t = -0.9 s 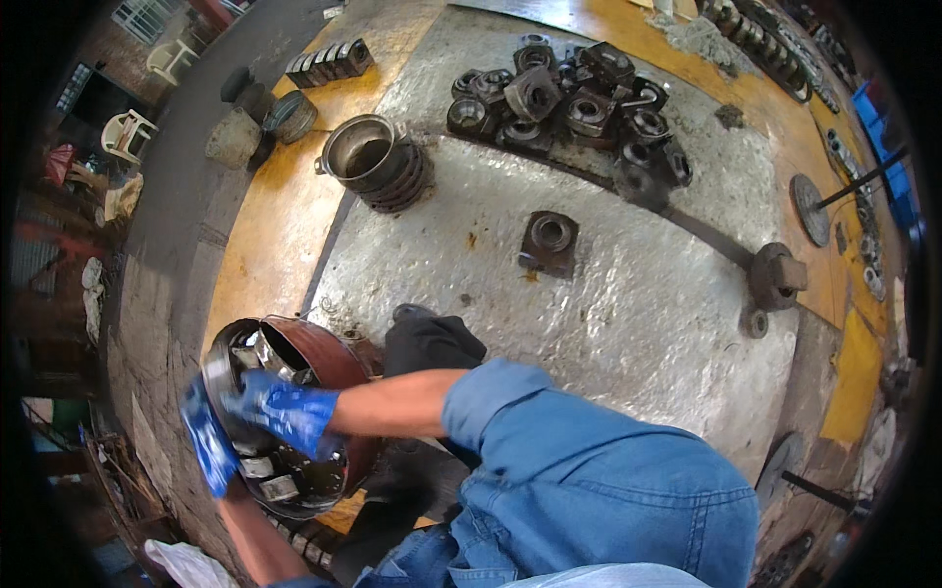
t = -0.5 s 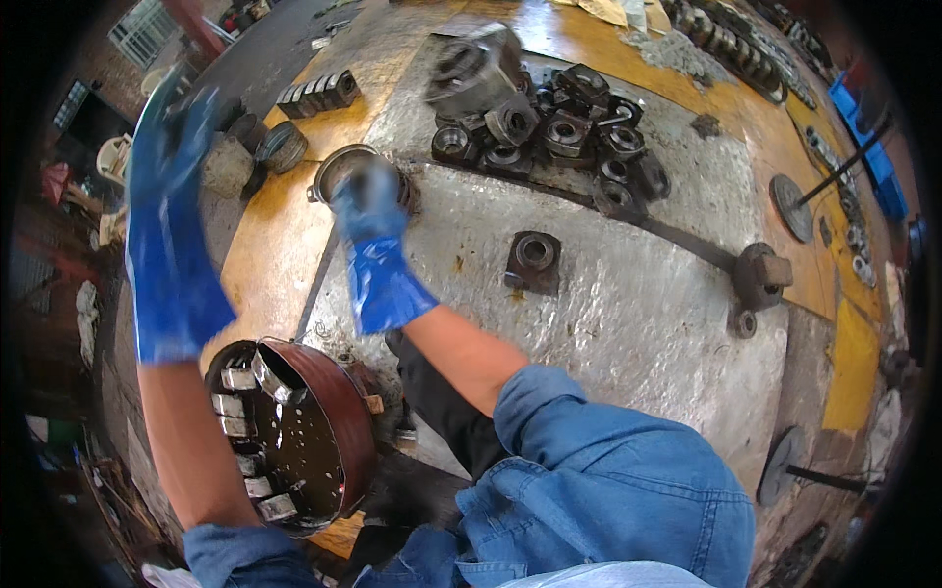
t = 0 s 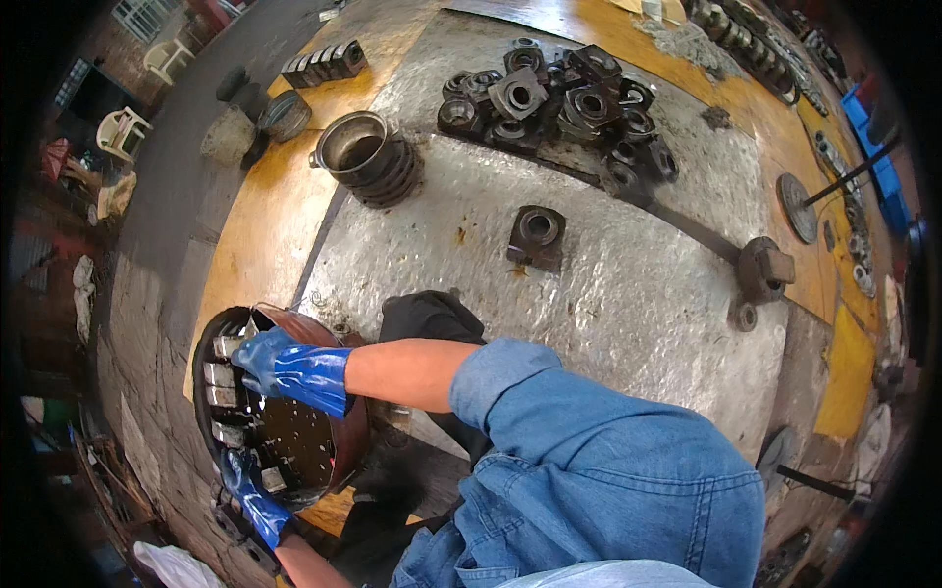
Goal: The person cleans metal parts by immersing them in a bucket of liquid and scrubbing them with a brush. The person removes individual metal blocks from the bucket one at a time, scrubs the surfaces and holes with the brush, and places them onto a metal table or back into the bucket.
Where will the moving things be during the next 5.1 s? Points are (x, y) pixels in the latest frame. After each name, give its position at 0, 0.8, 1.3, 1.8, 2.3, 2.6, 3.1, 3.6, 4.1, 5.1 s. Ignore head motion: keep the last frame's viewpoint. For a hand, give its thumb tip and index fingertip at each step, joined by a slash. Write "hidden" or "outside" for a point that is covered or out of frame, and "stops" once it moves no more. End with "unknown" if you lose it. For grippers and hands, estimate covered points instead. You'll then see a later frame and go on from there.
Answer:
shiny metal block: (271, 479) (271, 479) (271, 479) (265, 489) (269, 464) (280, 464) (275, 470) (292, 452) (304, 433) (299, 433)
brush with red-tipped handle: hidden (339, 449) (339, 449) (347, 443) (294, 447) (291, 446) (278, 428) (293, 401) (269, 385) (295, 469)
left hand: (231, 451)/(230, 444) (307, 441)/(307, 432) (255, 470)/(256, 469) (236, 494)/(240, 483) (273, 460)/(262, 456) (274, 462)/(280, 460) (267, 473)/(287, 473) (288, 455)/(306, 449) (296, 435)/(308, 429) (277, 452)/(288, 444)
right hand: (250, 382)/(246, 363) (291, 408)/(290, 397) (330, 402)/(314, 393) (359, 424)/(358, 425) (306, 444)/(305, 436) (300, 445)/(302, 433) (288, 427)/(289, 417) (303, 402)/(303, 394) (278, 385)/(280, 379) (305, 464)/(296, 459)

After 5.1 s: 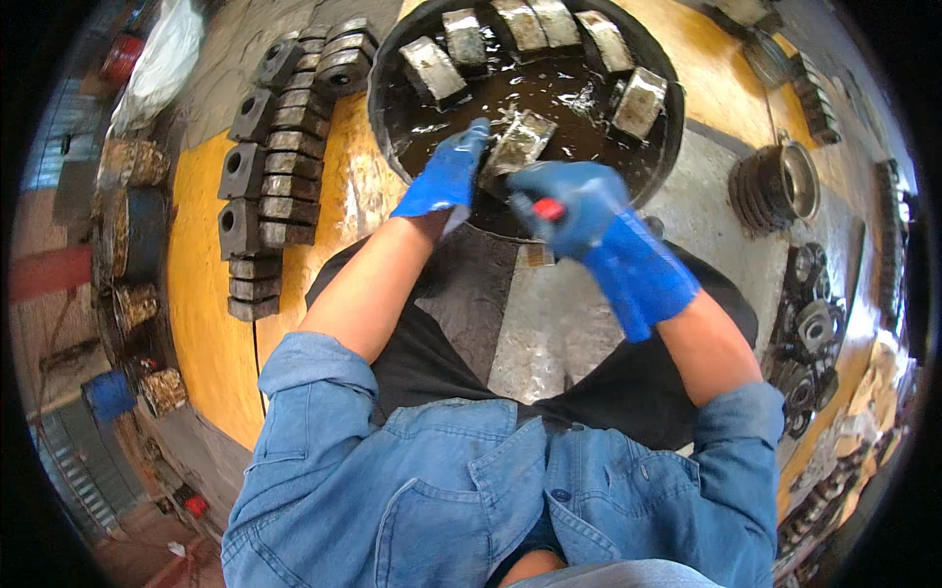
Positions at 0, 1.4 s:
shiny metal block: (517, 151) (488, 154)
brush with red-tipped handle: (530, 201) (516, 115)
left hand: (482, 124)/(483, 130) (459, 118)/(473, 122)
right hand: (522, 202)/(521, 182) (495, 114)/(508, 122)

